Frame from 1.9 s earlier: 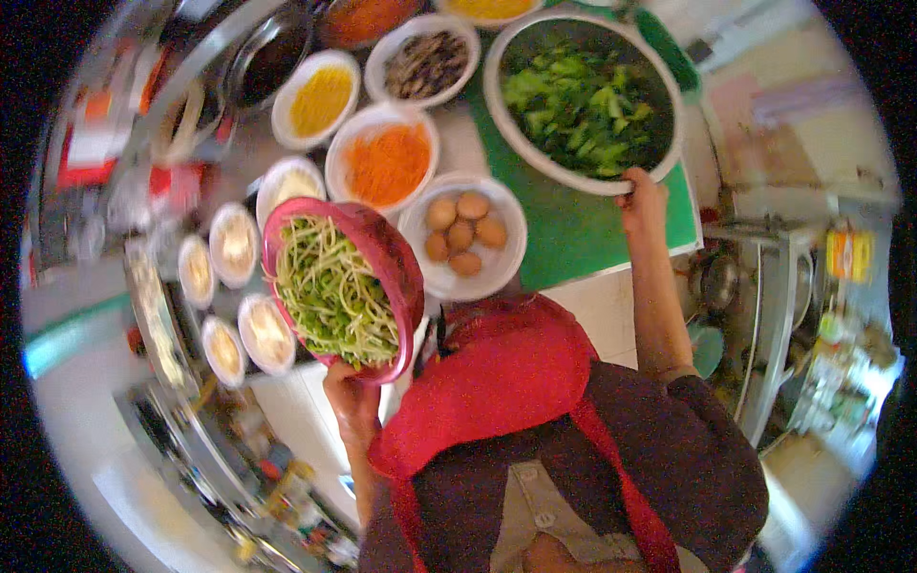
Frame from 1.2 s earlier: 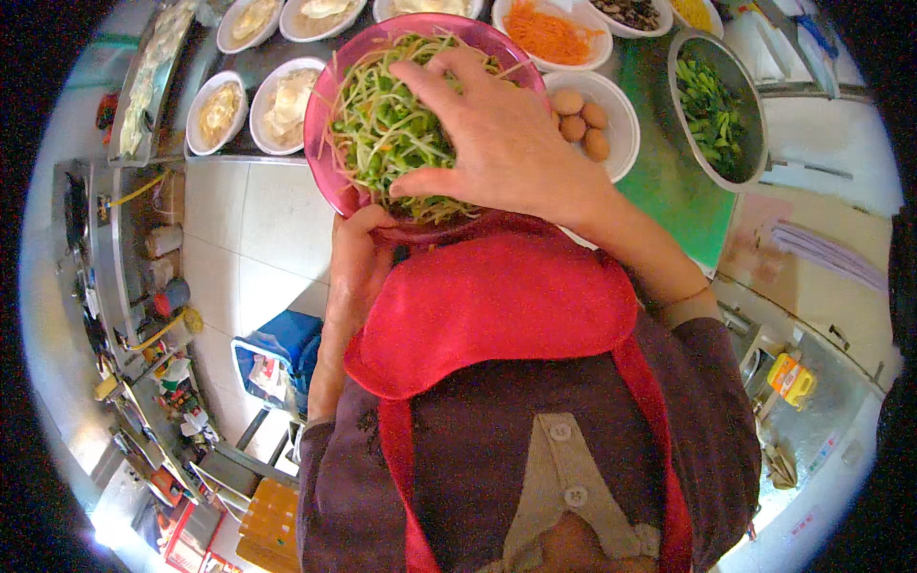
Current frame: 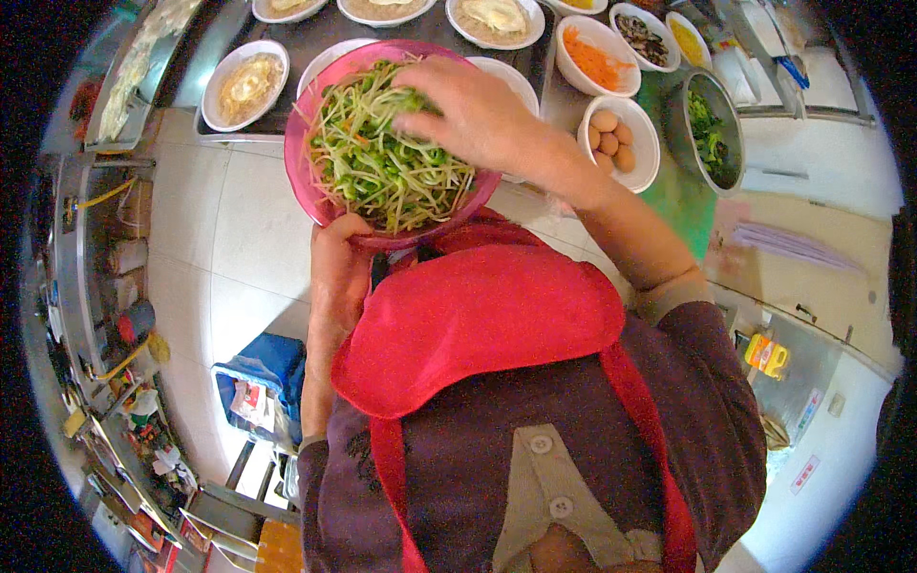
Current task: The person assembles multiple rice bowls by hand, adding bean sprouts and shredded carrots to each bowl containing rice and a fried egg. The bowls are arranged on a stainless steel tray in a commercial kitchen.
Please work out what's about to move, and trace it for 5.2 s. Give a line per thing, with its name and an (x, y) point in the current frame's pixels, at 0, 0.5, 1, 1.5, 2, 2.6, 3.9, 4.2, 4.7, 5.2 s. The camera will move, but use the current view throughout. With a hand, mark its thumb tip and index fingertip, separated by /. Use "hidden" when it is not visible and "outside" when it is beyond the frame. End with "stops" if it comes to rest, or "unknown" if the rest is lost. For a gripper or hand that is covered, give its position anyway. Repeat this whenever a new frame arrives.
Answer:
pink plastic bowl of bean sprouts: (393, 145) (397, 154) (352, 171) (304, 222) (321, 227) (322, 223) (367, 177) (371, 177) (334, 208) (359, 186)
handful of bean sprouts: (408, 100) (428, 97) (550, 49) (476, 81) (484, 79) (482, 84) (482, 84) (482, 84) (471, 81) (490, 85)
left hand: (368, 225)/(363, 179) (371, 236)/(366, 187) (335, 252)/(331, 213) (319, 301)/(301, 261) (339, 304)/(331, 274) (337, 300)/(341, 283) (361, 261)/(341, 218) (359, 267)/(343, 224) (341, 293)/(329, 259) (357, 267)/(341, 226)
right hand: (400, 126)/(400, 81) (416, 123)/(409, 86) (535, 11)/outside (481, 86)/(472, 59) (495, 79)/(491, 68) (499, 54)/(497, 50) (401, 167)/(375, 156) (511, 35)/(505, 30) (489, 101)/(494, 96) (405, 191)/(388, 162)

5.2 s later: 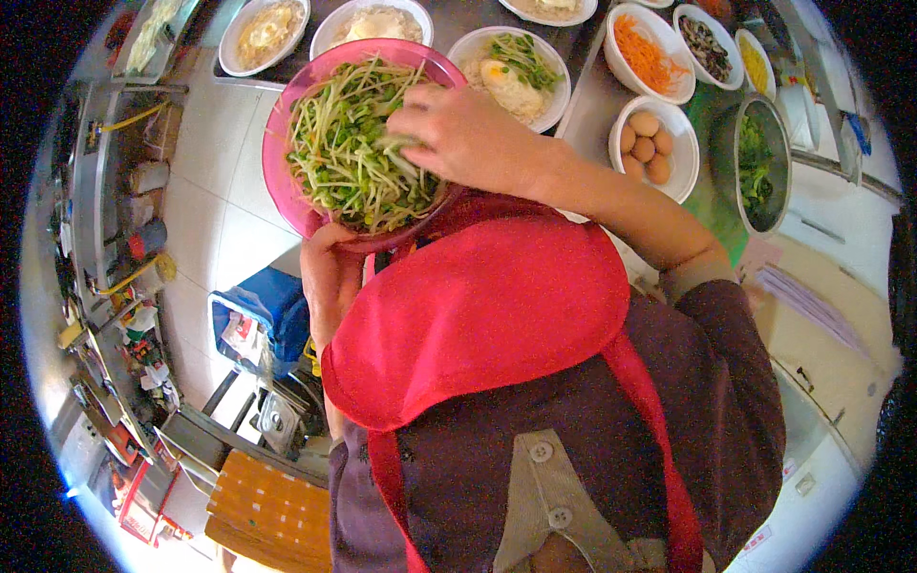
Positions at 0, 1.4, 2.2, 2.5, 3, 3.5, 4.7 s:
pink plastic bowl of bean sprouts: (368, 146) (349, 149) (347, 154) (344, 154) (339, 149) (346, 156) (336, 159)
handful of bean sprouts: (523, 60) (523, 57) (500, 50) (518, 56) (551, 63) (554, 79) (500, 116)
left hand: (351, 230)/(345, 184) (336, 236)/(330, 188) (339, 242)/(338, 200) (330, 241)/(328, 197) (315, 233)/(316, 202) (314, 236)/(310, 189) (305, 243)/(302, 194)
right hand: (410, 160)/(396, 127) (537, 52)/(539, 45) (497, 51)/(499, 43) (521, 51)/(517, 38) (582, 51)/(583, 41) (564, 98)/(573, 87) (554, 13)/(557, 13)

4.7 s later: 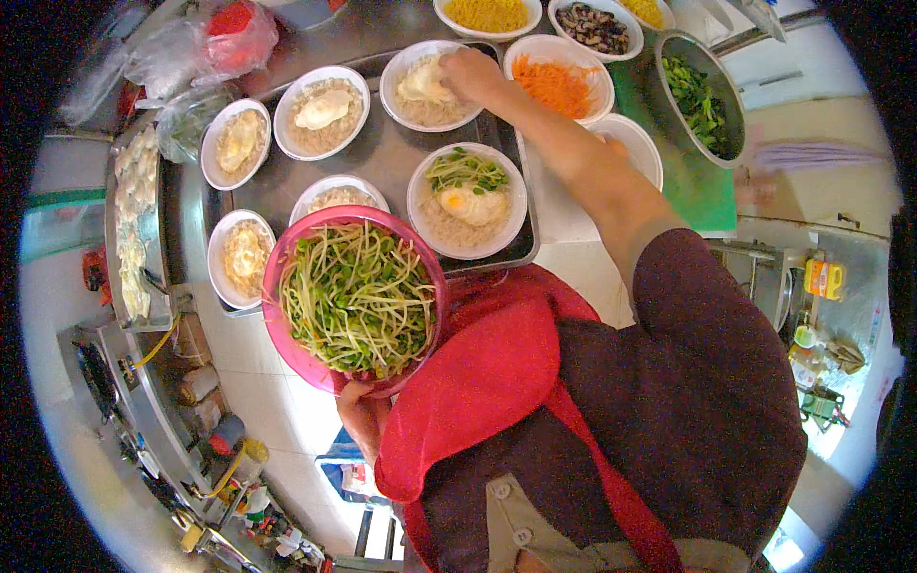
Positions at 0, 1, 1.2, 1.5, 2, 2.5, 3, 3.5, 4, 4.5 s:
pink plastic bowl of bean sprouts: (354, 301) (331, 316) (335, 304) (355, 293) (374, 270) (356, 275) (350, 284) (345, 289) (335, 293) (325, 293)
handful of bean sprouts: hidden hidden hidden (338, 300) (364, 201) (442, 66) (414, 84) (403, 93) (405, 83) (410, 82)
left hand: (365, 382)/(342, 343) (349, 397)/(317, 351) (356, 381)/(332, 338) (367, 371)/(345, 330) (377, 351)/(353, 310) (369, 361)/(340, 322) (364, 366)/(340, 333) (354, 375)/(330, 335) (347, 378)/(321, 347) (335, 382)/(303, 343)
right hand: (447, 76)/(450, 74) (340, 345)/(301, 301) (353, 326)/(320, 299) (350, 299)/(326, 265) (382, 155)/(362, 128) (446, 63)/(430, 56) (423, 86)/(413, 75) (410, 96)/(401, 84) (410, 76)/(405, 69) (441, 90)/(444, 80)

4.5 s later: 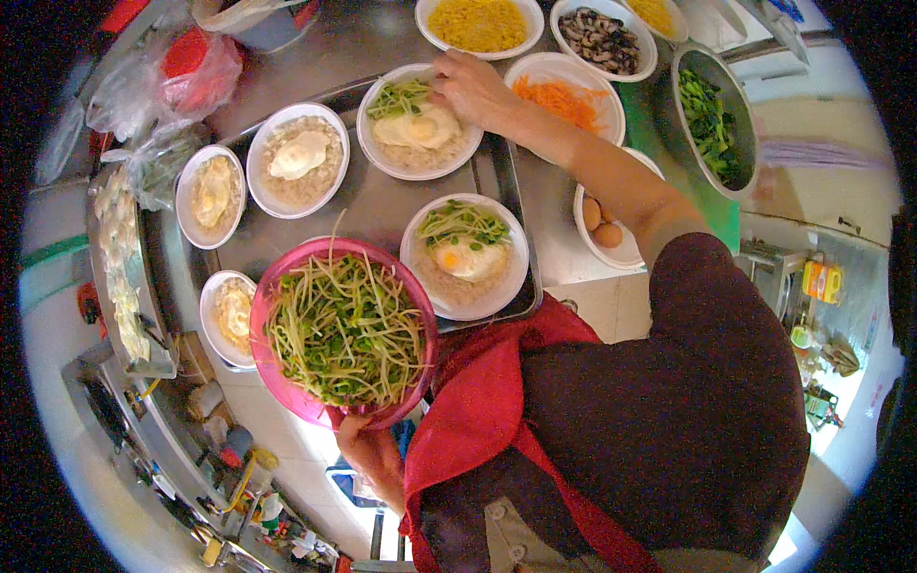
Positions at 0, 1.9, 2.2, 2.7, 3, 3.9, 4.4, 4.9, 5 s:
pink plastic bowl of bean sprouts: (344, 332) (327, 325) (320, 331) (325, 339) (325, 341) (326, 328) (337, 302) (333, 324) (334, 328)
handful of bean sprouts: (400, 99) (422, 102) stops
handful of bean sprouts: hidden hidden hidden hidden (273, 411) (278, 371) (266, 282) (347, 114) (347, 120)
left hand: (364, 418)/(330, 380) (344, 406)/(309, 364) (340, 407)/(306, 363) (341, 400)/(325, 365) (342, 397)/(328, 368) (340, 388)/(323, 351) (344, 376)/(323, 336) (348, 400)/(323, 370) (349, 403)/(325, 372)
right hand: (437, 99)/(438, 87) (337, 244)/(328, 216) (315, 369)/(267, 326) (320, 370)/(285, 359) (295, 367)/(271, 346) (312, 338)/(288, 317) (311, 229)/(308, 204) (357, 111)/(339, 105) (354, 119)/(336, 115)

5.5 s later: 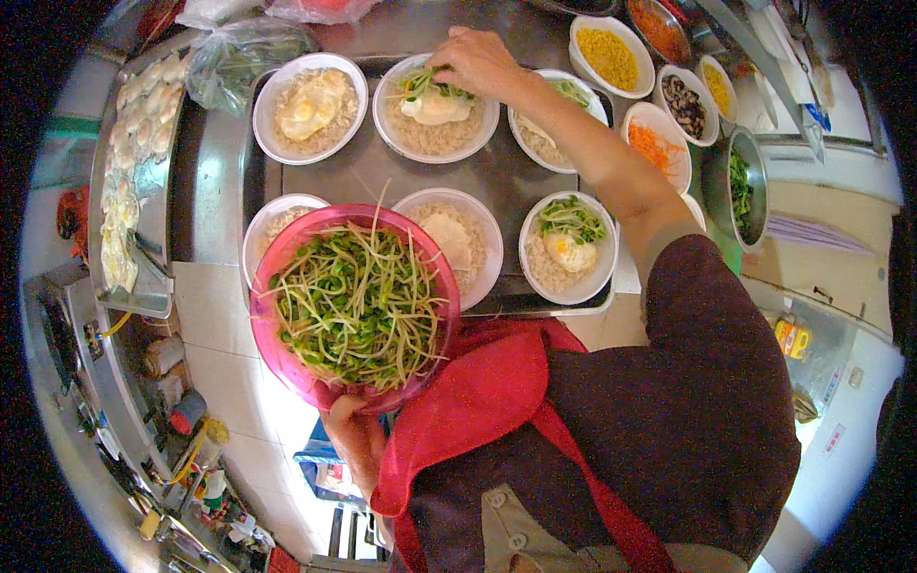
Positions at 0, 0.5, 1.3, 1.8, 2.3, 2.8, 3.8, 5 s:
pink plastic bowl of bean sprouts: (355, 308) (355, 310) (346, 310) (348, 312) (355, 320) (341, 298) (306, 294) (334, 273)
handful of bean sprouts: hidden hidden hidden hidden hidden hidden (308, 277) (434, 223)
left hand: (361, 398)/(331, 359) (357, 397)/(328, 363) (351, 401)/(319, 358) (356, 401)/(322, 362) (372, 411)/(335, 373) (339, 381)/(317, 328) (300, 370)/(292, 322) (329, 359)/(308, 318)
right hand: (441, 81)/(435, 66) (426, 85)/(419, 72) (457, 81)/(462, 72) (446, 50)/(446, 45) (421, 64)/(426, 63) (337, 329)/(286, 271) (323, 298)/(293, 269) (444, 191)/(422, 153)

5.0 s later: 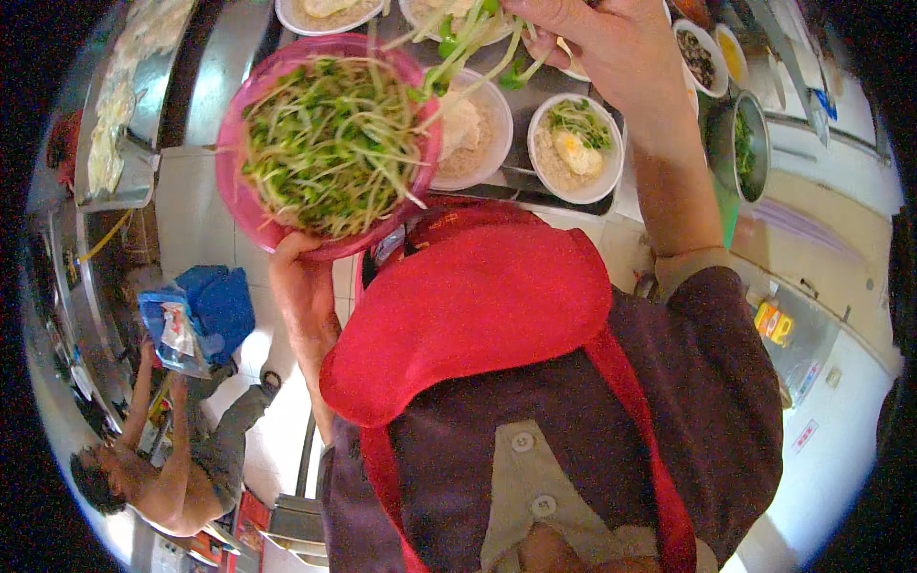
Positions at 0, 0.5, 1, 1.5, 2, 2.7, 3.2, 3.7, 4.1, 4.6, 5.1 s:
pink plastic bowl of bean sprouts: (330, 146) (278, 175) (294, 173) (293, 174) (292, 177) (291, 177) (290, 177) (286, 180) (284, 177) (286, 177) (297, 172)
handful of bean sprouts: (480, 39) (455, 97) (425, 106) (426, 109) (425, 109) (416, 111) (413, 105) (435, 95) (443, 90) (417, 98) (409, 102)
left hand: (311, 241)/(293, 198) (275, 271)/(258, 228) (282, 268)/(273, 230) (282, 270)/(269, 228) (284, 274)/(266, 232) (285, 273)/(266, 231) (283, 272)/(265, 228) (281, 273)/(265, 229) (278, 274)/(261, 227) (281, 273)/(262, 227) (288, 267)/(270, 218)
right hand: outside (459, 92)/(450, 81) (437, 106)/(425, 91) (445, 108)/(419, 85) (451, 96)/(443, 87) (427, 126)/(434, 92) (426, 96)/(421, 81) (472, 99)/(477, 90) (467, 69)/(471, 60) (420, 110)/(437, 83) (414, 104)/(418, 77)

